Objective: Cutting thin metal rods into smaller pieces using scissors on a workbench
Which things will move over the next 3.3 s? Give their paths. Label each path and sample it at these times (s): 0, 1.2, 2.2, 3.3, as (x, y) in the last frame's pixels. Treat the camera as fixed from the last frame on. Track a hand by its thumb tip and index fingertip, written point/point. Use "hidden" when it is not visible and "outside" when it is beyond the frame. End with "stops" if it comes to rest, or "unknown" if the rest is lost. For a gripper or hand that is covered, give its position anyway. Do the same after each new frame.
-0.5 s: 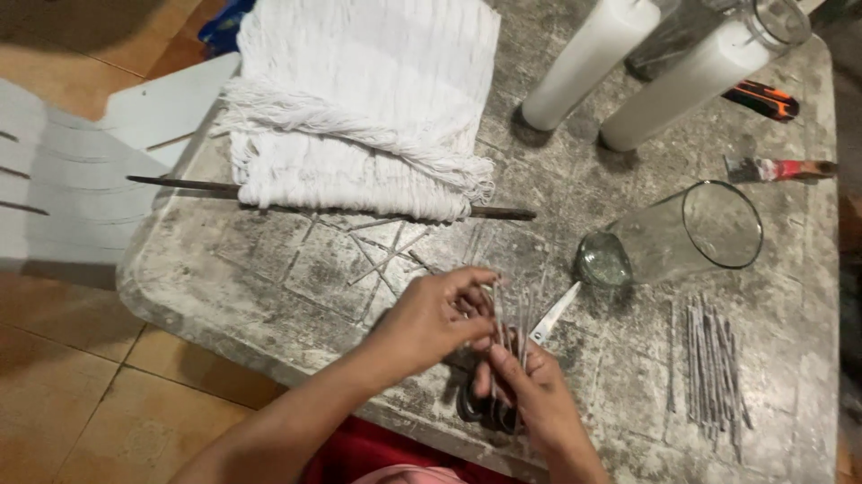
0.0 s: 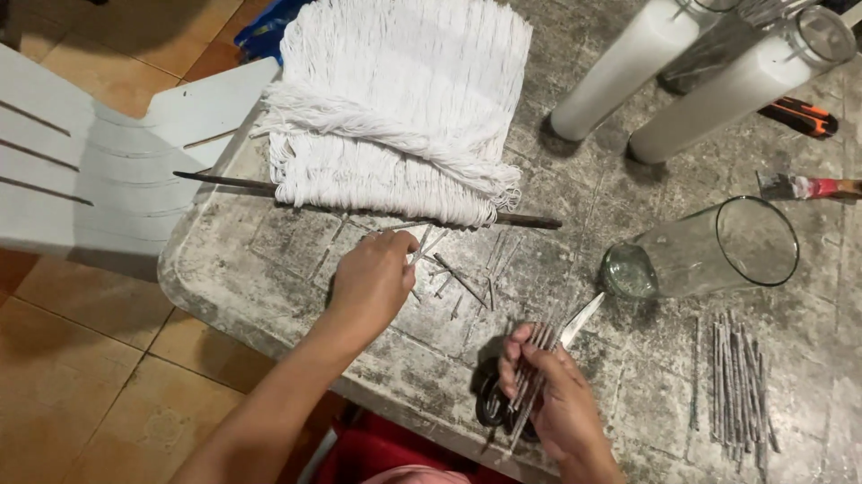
bundle of thin gray rods: (531, 376) (496, 353) (535, 365) (545, 365)
few thin gray rod pieces: (418, 251) (465, 297) (519, 330) hidden
left hand: (409, 272)/(416, 254) (482, 305)/(482, 298) (504, 337)/(509, 333) (518, 275)/(510, 249)
right hand: (534, 343)/(515, 341) (525, 316)/(497, 304) (543, 332)/(532, 318) (556, 341)/(545, 326)

